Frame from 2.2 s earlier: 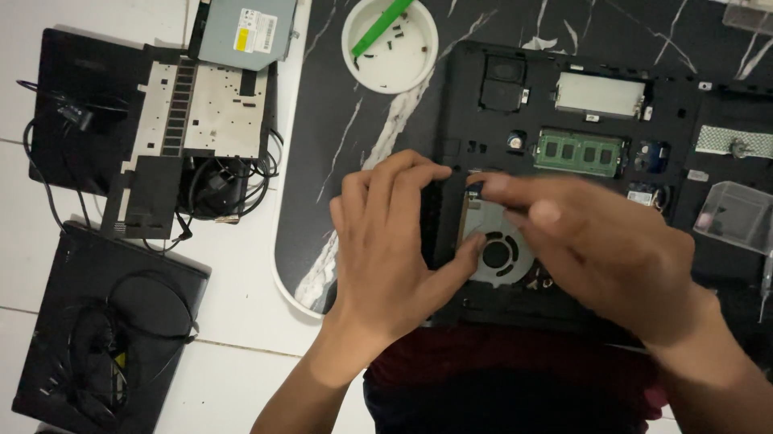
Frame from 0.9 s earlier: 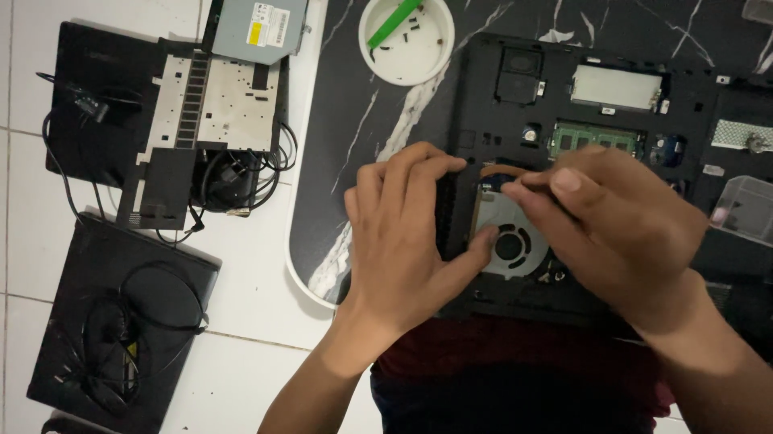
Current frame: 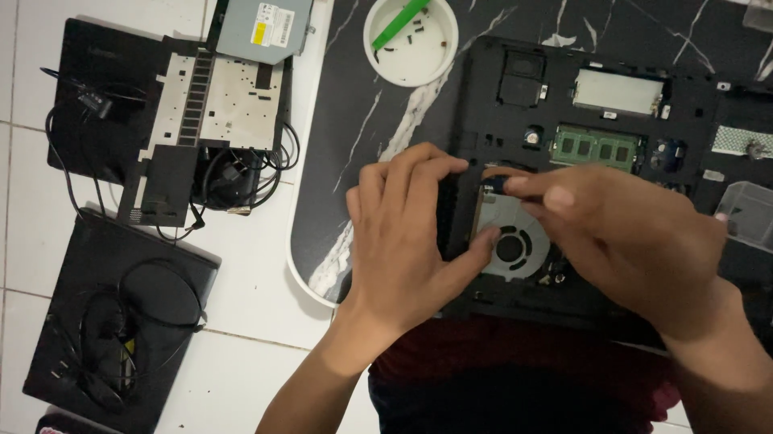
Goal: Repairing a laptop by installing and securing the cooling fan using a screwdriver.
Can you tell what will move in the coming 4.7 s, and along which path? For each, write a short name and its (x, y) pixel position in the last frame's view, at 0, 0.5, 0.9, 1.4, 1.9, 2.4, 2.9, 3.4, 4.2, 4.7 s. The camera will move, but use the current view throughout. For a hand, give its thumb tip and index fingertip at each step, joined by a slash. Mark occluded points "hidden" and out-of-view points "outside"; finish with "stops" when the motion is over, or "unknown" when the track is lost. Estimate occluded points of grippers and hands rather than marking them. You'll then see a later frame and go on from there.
dark metal precision screwdriver: (534, 199) (529, 194) (543, 192) (523, 195) (528, 198) (542, 189) (542, 196) (545, 190) (747, 278) (710, 243)
left hand: (495, 230)/(460, 167) (493, 227)/(460, 164) (494, 227)/(460, 164) (486, 227)/(459, 167) (482, 227)/(455, 168) (486, 224)/(458, 169) (484, 225)/(458, 167) (488, 224)/(461, 168) (518, 229)/(471, 162) (519, 236)/(474, 151)
right hand: (531, 223)/(548, 188) (525, 221)/(546, 185) (512, 193)/(536, 186) (513, 209)/(532, 185) (516, 218)/(536, 190) (519, 196)/(553, 172) (540, 219)/(558, 179) (525, 194)/(558, 182) (760, 256)/(723, 251) unknown

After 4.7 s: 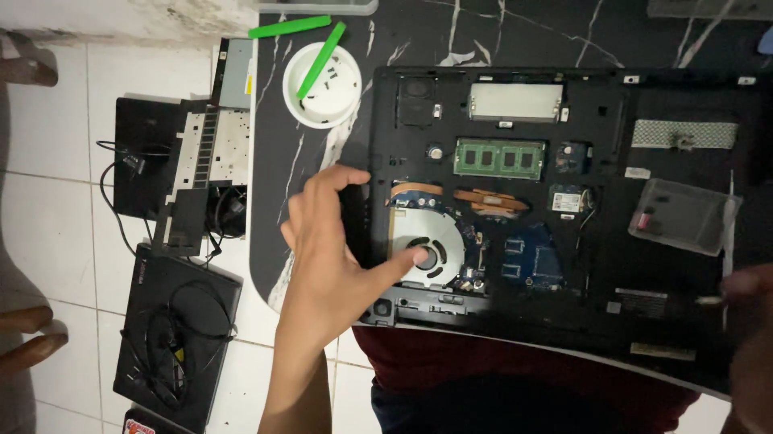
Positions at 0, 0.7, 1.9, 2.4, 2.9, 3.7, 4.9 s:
dark metal precision screwdriver: (641, 246) (434, 175) hidden hidden (427, 234) (637, 364) outside
left hand: (421, 254)/(368, 181) (415, 250)/(362, 175) (387, 243)/(359, 175) (384, 244)/(365, 175) (390, 240)/(369, 179) (401, 240)/(368, 174) (641, 202)/(660, 211)

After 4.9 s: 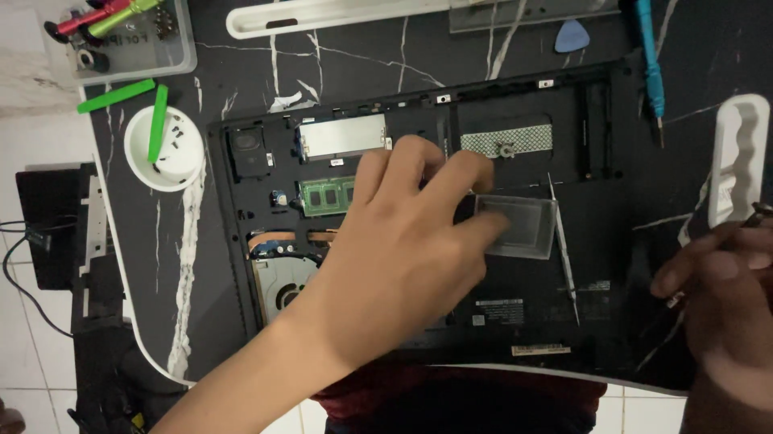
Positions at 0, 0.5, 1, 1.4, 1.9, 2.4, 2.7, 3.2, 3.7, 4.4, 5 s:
dark metal precision screwdriver: (707, 268) (592, 176) (579, 180) (633, 205) (735, 283) (696, 299) (687, 297) (607, 331) (304, 355) (254, 335) (227, 353)
tiny black screw: hidden hidden hidden hidden (545, 308) (477, 350) (464, 346) (437, 378) hidden hidden hidden
left hand: (463, 220)/(480, 226) (455, 266)/(450, 195) (471, 252)/(473, 186) (491, 263)/(477, 197) (550, 321)/(531, 289) (459, 293)/(461, 329) (437, 289)/(444, 336) (437, 352)/(420, 375) (265, 359)/(254, 356) (224, 366)/(247, 339) (237, 362)/(248, 333)
right hand: (715, 256)/(724, 239) (594, 158)/(587, 173) (575, 163)/(573, 170) (673, 185)/(663, 181) outside outside/(767, 292) (742, 280)/(681, 273) (656, 332)/(632, 298) (278, 363)/(280, 359) (272, 346)/(238, 327) (248, 355)/(211, 350)

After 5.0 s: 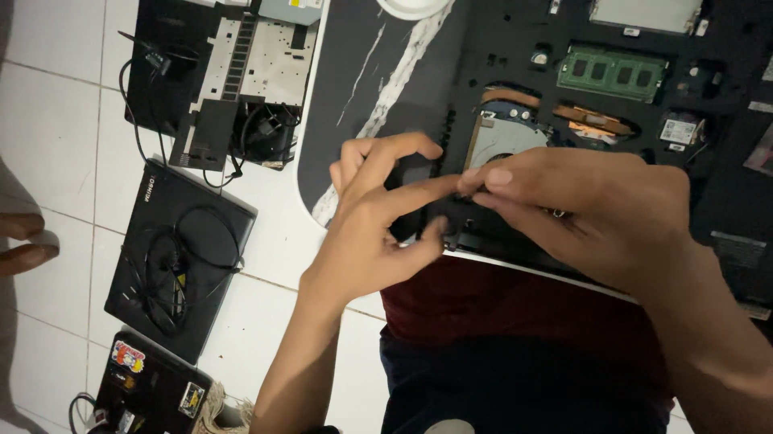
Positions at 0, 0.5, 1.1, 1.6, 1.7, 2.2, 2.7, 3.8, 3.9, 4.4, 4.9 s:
dark metal precision screwdriver: (486, 190) (550, 165) (512, 183) (511, 200) (503, 201) (477, 207) (464, 207) (486, 204) (479, 206) (467, 213) (485, 202)
left hand: (441, 218)/(466, 192) (474, 255)/(475, 170) (475, 252)/(471, 167) (474, 254)/(469, 168) (474, 254)/(469, 168) (472, 253)/(469, 170) (466, 258)/(463, 173) (471, 257)/(465, 173) (471, 258)/(465, 173) (470, 258)/(460, 177) (471, 259)/(465, 171)
right hand: (492, 204)/(489, 176) (526, 181)/(530, 147) (511, 204)/(540, 152) (510, 219)/(502, 186) (500, 231)/(512, 189) (489, 221)/(470, 200) (481, 226)/(463, 198) (482, 214)/(486, 195) (491, 215)/(480, 202) (487, 232)/(471, 210) (498, 209)/(484, 198)

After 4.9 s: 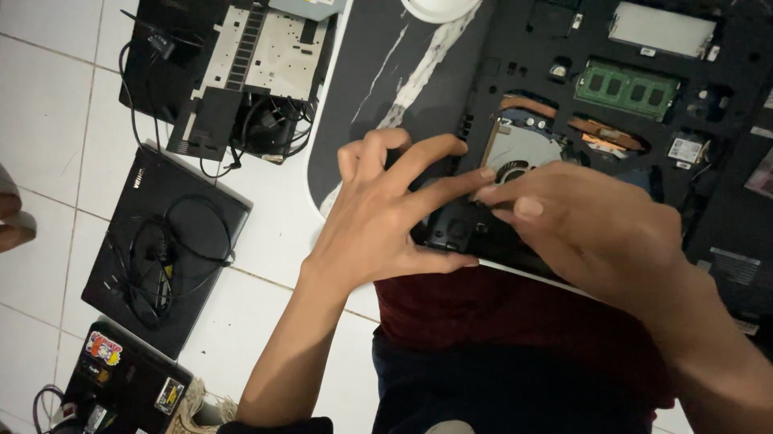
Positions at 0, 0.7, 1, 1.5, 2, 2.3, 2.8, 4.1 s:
dark metal precision screwdriver: (502, 206) (502, 210) (504, 220) (498, 215) (511, 214) (511, 211) (506, 215) (496, 225)
left hand: (480, 263)/(481, 175) (481, 263)/(483, 176) (480, 262)/(483, 177) (479, 263)/(481, 177) (479, 269)/(481, 176) (479, 281)/(469, 151) (476, 275)/(469, 153) (477, 268)/(479, 177)
right hand: (513, 214)/(503, 202) (482, 212)/(503, 203) (523, 232)/(500, 204) (510, 227)/(498, 212) (498, 228)/(514, 215) (497, 220)/(525, 206) (509, 241)/(516, 217) (493, 246)/(499, 226)

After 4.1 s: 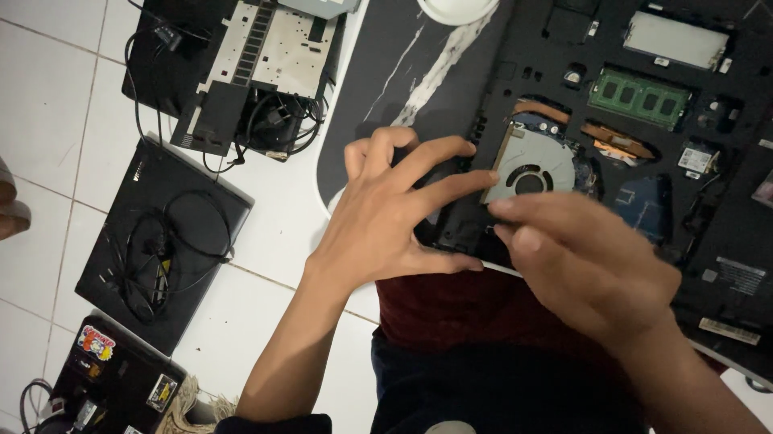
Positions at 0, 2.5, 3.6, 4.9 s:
dark metal precision screwdriver: (510, 224) (677, 323) (667, 345) (672, 332)
left hand: (487, 268)/(492, 176) (516, 252)/(512, 142) (530, 190)/(520, 122) (516, 159)/(509, 93)
right hand: (505, 245)/(514, 225) (671, 295)/(663, 322) (660, 338)/(680, 309) (670, 332)/(701, 296)

